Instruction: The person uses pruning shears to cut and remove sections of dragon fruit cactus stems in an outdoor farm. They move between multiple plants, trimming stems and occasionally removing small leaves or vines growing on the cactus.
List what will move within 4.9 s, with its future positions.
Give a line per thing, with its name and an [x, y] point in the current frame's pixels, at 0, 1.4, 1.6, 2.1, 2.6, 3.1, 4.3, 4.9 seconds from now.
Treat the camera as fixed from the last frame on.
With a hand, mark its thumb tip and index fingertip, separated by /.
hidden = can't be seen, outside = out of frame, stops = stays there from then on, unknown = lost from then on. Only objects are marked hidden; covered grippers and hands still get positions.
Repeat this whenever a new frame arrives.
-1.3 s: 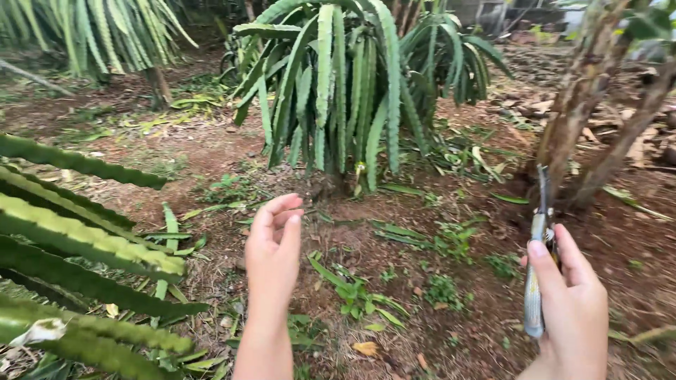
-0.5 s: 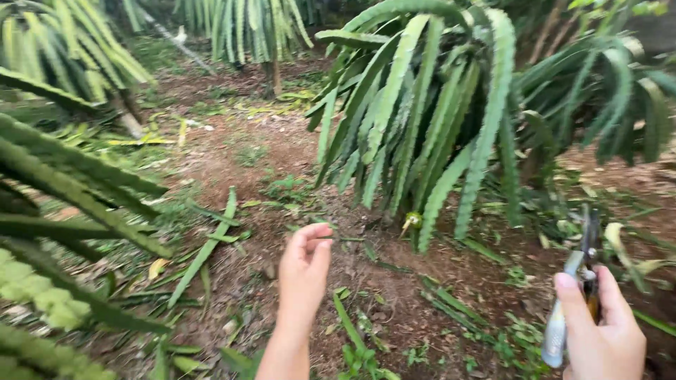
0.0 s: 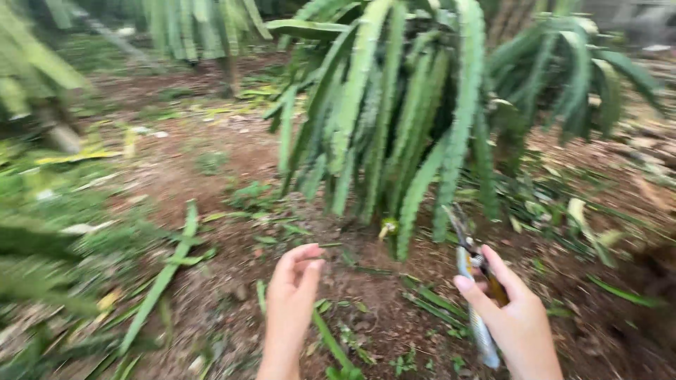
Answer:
pruning shears: [471, 269] [661, 178] outside outside outside outside hidden hidden
left hand: [316, 269]/[316, 250] [417, 143]/[419, 133] [487, 147]/[491, 137] [614, 171]/[622, 162] [659, 170]/[666, 163] outside outside outside
right hand: [460, 287]/[483, 252] [655, 186]/[642, 183] outside outside outside outside unknown

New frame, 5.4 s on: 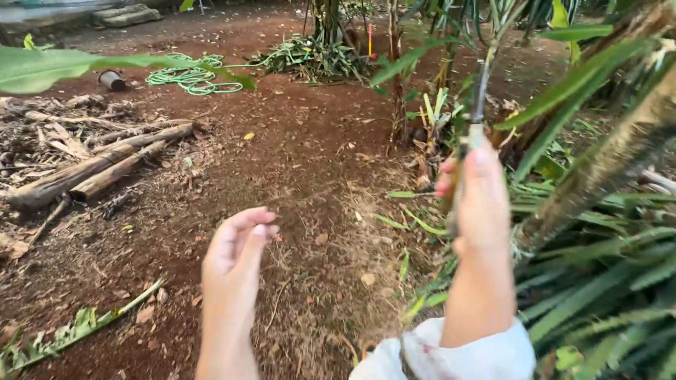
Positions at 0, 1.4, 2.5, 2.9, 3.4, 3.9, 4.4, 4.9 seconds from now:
pruning shears: [472, 137] [466, 61] [509, 71] [534, 89] [515, 93] [499, 92] [497, 93] [502, 98]
thin pale yellow flower strand: hidden hidden hidden [508, 122] [508, 122] [525, 101] [520, 98] [516, 98]
left hand: [263, 232]/[266, 211] [375, 53]/[381, 50] [471, 60]/[476, 61] [523, 103]/[529, 108] [528, 133]/[525, 143] [529, 105]/[530, 107] [521, 103]/[524, 104] [517, 103]/[518, 104]
right hand: [476, 151]/[464, 131] [466, 54]/[466, 57] [507, 67]/[506, 73] [531, 84]/[534, 94] [513, 90]/[511, 98] [495, 91]/[495, 93] [497, 91]/[496, 95] [500, 97]/[499, 99]

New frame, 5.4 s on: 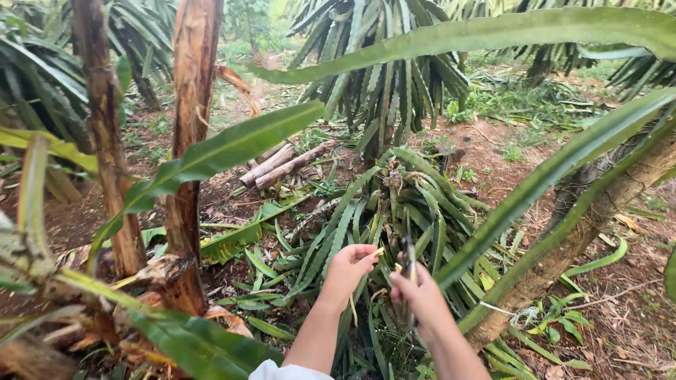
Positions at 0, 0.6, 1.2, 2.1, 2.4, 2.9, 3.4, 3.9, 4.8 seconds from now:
pruning shears: [410, 269] [476, 361] outside hidden hidden hidden hidden hidden hidden
thin pale yellow flower strand: [357, 290] outside outside hidden hidden hidden hidden hidden hidden
left hand: [372, 259]/[374, 251] outside outside unknown
right hand: [392, 276]/[396, 259] outside/[453, 350] outside unknown

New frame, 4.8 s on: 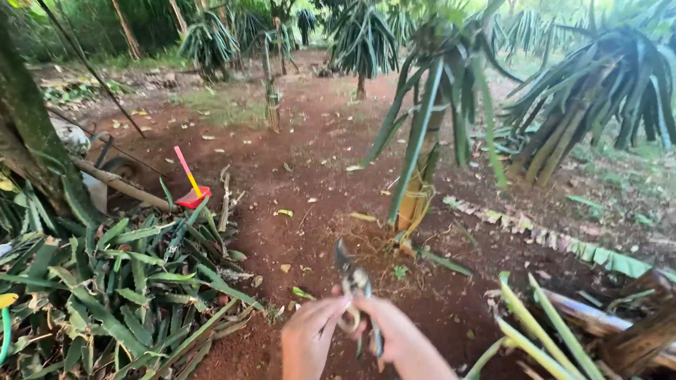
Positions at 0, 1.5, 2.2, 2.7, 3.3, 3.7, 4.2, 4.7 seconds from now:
pruning shears: [357, 287] [316, 105] [309, 78] [321, 67] [362, 64] [384, 66] [413, 62] [445, 64]
thin pale yellow flower strand: [350, 320] [312, 116] [306, 92] [324, 81] [357, 70] [377, 71] [408, 68] [438, 69]
left hand: [343, 314]/[344, 300] [309, 116]/[311, 115] [307, 94]/[308, 94] [324, 86]/[325, 88] [357, 69]/[359, 69] [375, 69]/[379, 69] [407, 68]/[410, 68] [439, 68]/[441, 69]
right hand: [352, 300]/[337, 296] [314, 113]/[318, 104] [308, 86]/[311, 77] [324, 72]/[324, 65] [359, 67]/[363, 63] [379, 69]/[384, 67] [410, 63]/[414, 62] [440, 65]/[445, 65]

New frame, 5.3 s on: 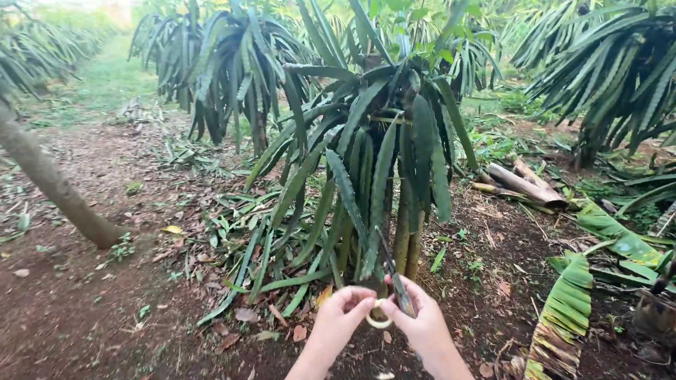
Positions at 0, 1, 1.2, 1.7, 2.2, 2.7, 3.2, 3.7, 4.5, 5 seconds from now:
pruning shears: [396, 280] [378, 171] [390, 164] [460, 98] [443, 76] [439, 76] [438, 78] [439, 75] [447, 95] [428, 124]
thin pale yellow flower strand: [378, 319] [370, 207] [378, 196] [381, 152] [395, 135] [408, 118] [405, 127] [405, 154] [409, 142] [403, 143]
leafy green vine sprig: [433, 51] [433, 51] [433, 51] [433, 51] [433, 51] [458, 43] [454, 41] [418, 41] [407, 69] [396, 95]
left hand: [370, 305]/[373, 301] [369, 198]/[368, 198] [379, 175]/[379, 177] [386, 138]/[394, 141] [419, 71]/[420, 69] [421, 75]/[420, 76] [437, 71]/[431, 75] [419, 71]/[414, 75] [411, 82]/[412, 77] [403, 98]/[401, 97]
right hand: [382, 306]/[387, 279] [377, 182]/[379, 173] [389, 174]/[394, 165] [453, 103]/[463, 101] [437, 82]/[449, 83] [433, 80]/[442, 84] [431, 80]/[443, 81] [435, 80]/[445, 85] [444, 99]/[448, 99] [430, 120]/[422, 129]

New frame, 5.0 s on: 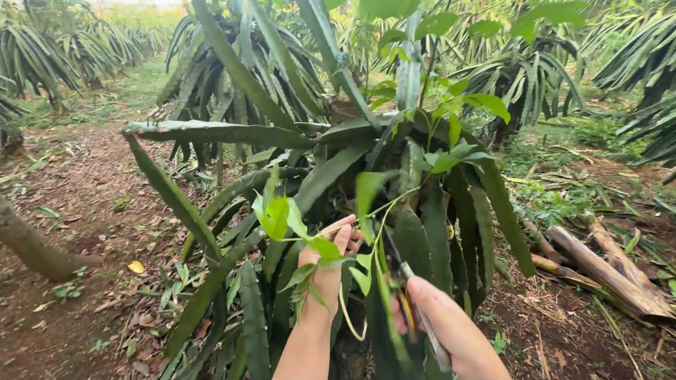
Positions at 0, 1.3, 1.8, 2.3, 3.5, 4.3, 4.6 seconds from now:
pruning shears: [409, 290] [383, 293] [289, 368] outside [228, 333] [341, 138] [337, 130]
leafy green vine sprig: [312, 241] [274, 269] [143, 343] outside [137, 318] [307, 192] [300, 192]
left hand: [347, 230]/[351, 218] [313, 255]/[322, 250] [209, 310]/[224, 292] outside [186, 313]/[196, 296] [310, 193]/[307, 157] [303, 189]/[304, 161]
right hand: [413, 285]/[393, 297] [386, 302]/[369, 290] outside/[276, 357] outside [219, 353]/[224, 331] [341, 159]/[350, 125] [341, 145]/[341, 116]

